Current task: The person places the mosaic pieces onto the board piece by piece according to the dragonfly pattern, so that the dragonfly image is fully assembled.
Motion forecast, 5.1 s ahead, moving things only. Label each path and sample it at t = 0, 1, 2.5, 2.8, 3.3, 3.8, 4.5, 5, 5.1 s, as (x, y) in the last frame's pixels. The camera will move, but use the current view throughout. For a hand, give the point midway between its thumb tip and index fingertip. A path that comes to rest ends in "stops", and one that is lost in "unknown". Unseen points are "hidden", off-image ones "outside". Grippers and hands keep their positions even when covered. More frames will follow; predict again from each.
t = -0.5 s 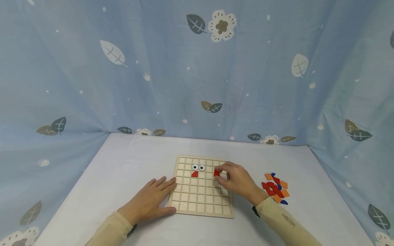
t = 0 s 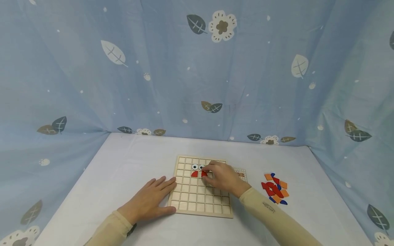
right hand: (201, 177) (199, 178) (254, 183) (269, 191) (268, 197) (268, 196) (265, 199) stops

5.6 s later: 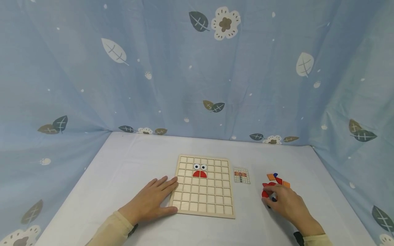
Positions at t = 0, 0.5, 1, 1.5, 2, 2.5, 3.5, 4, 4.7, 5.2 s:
red quarter-circle mosaic piece: (265, 195) (259, 195) (258, 195) (252, 190) (225, 184) (200, 180) (196, 180) stops
right hand: (264, 199) (259, 200) (258, 201) (251, 195) (224, 188) (198, 183) (194, 184) (195, 183) (195, 183) (203, 179)

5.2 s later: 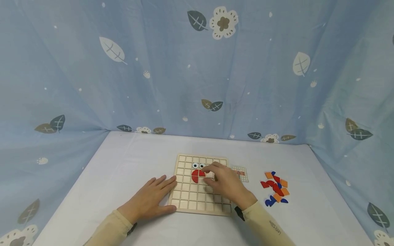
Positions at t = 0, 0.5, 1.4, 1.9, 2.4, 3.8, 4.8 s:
right hand: (202, 177) (243, 173) (264, 188) (262, 187) (261, 187) (261, 192) (258, 189)

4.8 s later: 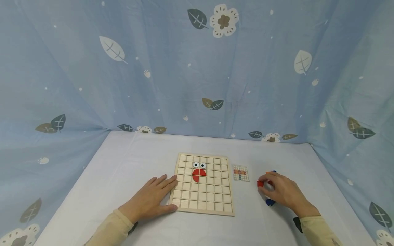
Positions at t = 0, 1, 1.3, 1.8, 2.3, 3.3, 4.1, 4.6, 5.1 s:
red quarter-circle mosaic piece: (260, 184) (218, 173) (208, 175) (202, 178) stops
right hand: (259, 188) (216, 177) (205, 179) (200, 181) (200, 181) (200, 183) (256, 175) (268, 178) (265, 179)

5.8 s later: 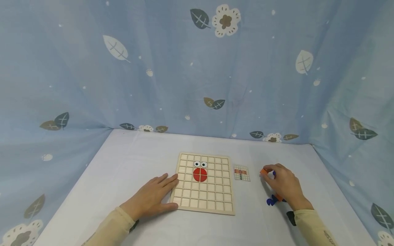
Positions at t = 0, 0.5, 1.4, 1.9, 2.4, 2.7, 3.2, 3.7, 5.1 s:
orange square mosaic piece: (263, 172) (245, 170) (217, 168) (211, 172) stops
right hand: (263, 175) (244, 173) (215, 170) (208, 174) (207, 174) (208, 175) (209, 173) (242, 167) (285, 184)

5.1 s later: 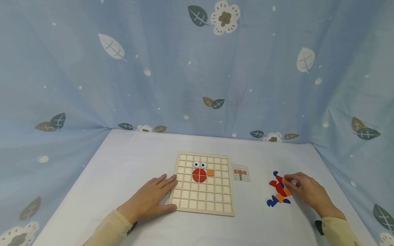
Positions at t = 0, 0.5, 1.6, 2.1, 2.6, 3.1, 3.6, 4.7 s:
orange square mosaic piece: (286, 182) (288, 181) (268, 172) (251, 173) (232, 175) (216, 177) (211, 179) (211, 180)
right hand: (286, 185) (288, 186) (269, 176) (250, 176) (230, 179) (214, 181) (207, 182) (214, 181)

